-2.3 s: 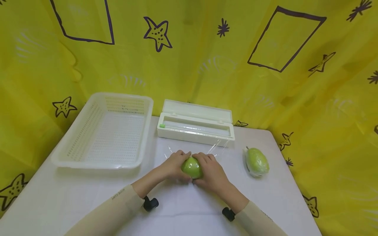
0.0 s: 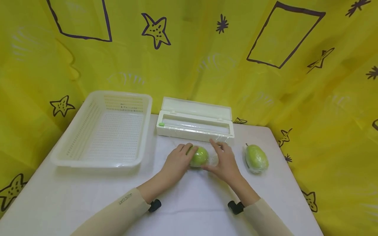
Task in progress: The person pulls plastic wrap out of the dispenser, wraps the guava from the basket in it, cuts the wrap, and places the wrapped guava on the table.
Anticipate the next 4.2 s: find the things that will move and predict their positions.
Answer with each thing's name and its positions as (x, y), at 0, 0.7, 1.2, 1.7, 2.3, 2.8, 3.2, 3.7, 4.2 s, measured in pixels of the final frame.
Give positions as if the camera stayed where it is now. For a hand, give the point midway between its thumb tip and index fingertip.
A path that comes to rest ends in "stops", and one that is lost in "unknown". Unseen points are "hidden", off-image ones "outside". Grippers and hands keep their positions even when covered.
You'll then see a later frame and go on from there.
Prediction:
green guava: (197, 157) (197, 157) (197, 157) (194, 153) stops
left hand: (196, 157) (195, 158) (195, 157) (193, 150) (187, 161) (183, 149) (184, 148) (184, 152) (181, 146)
right hand: (208, 156) (210, 155) (215, 155) (197, 159) (197, 154) stops

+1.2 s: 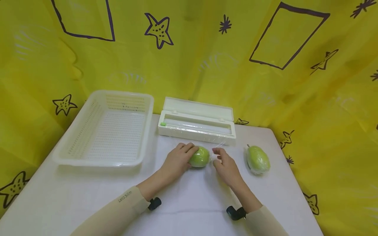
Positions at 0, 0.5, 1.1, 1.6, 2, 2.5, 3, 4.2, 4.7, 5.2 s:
green guava: (198, 157) (195, 153) (194, 151) (194, 152) (194, 152) (194, 152) (194, 151) (194, 145) (196, 143) (197, 143)
clear plastic wrap sheet: (200, 144) (196, 141) (192, 140) (194, 140) (195, 139) (194, 139) (194, 139) (195, 133) stops
left hand: (197, 157) (194, 151) (188, 161) (185, 149) (185, 148) (186, 152) (183, 147) (193, 145) stops
right hand: (216, 155) (199, 160) (198, 154) (200, 152) (199, 153) (199, 153) (199, 152) (196, 146) (199, 144) (201, 147)

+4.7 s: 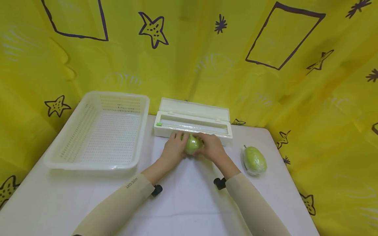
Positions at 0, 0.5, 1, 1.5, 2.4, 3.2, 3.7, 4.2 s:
clear plastic wrap sheet: (193, 136) (193, 135) (194, 136) (202, 141) (199, 141) hidden hidden hidden
left hand: (190, 146) (191, 146) (191, 147) (195, 146) (193, 143) (156, 134) (159, 126) (159, 125)
right hand: (196, 145) (197, 148) (200, 144) (213, 148) (209, 147) (179, 131) (159, 123) (160, 123)

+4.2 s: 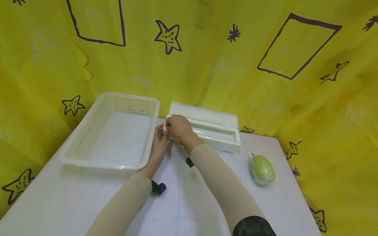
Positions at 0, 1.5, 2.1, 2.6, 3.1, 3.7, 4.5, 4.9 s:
left hand: (169, 128) (169, 128) (169, 128) (169, 128) (169, 128) (170, 136) (193, 148) (201, 147)
right hand: (170, 126) (187, 131) (191, 132) (199, 133) (241, 143) (243, 146) (221, 153) (223, 154)

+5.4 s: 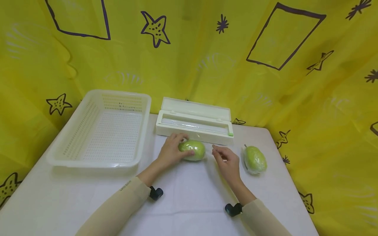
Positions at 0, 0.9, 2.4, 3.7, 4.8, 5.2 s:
left hand: (194, 146) (194, 137) (194, 145) (193, 143) (189, 145) (187, 144)
right hand: (216, 150) (187, 173) (198, 141) (195, 146) (199, 146) (199, 147)

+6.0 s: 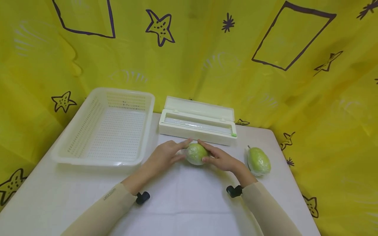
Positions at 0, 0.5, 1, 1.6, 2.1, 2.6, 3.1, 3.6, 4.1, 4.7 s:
green guava: (196, 154) (197, 157) (194, 158) (191, 155) (189, 155) (187, 154) (187, 154) (189, 156) (192, 157) (194, 164)
clear plastic wrap sheet: (195, 154) (195, 157) (194, 157) (192, 154) (190, 154) (187, 154) (187, 154) (189, 155) (192, 156) (194, 164)
left hand: (191, 152) (191, 154) (197, 139) (199, 149) (193, 152) (193, 151) (191, 149) (193, 153) (195, 153) (191, 157)
right hand: (203, 150) (198, 153) (198, 149) (197, 152) (198, 152) (193, 150) (194, 150) (196, 152) (199, 148) (217, 155)

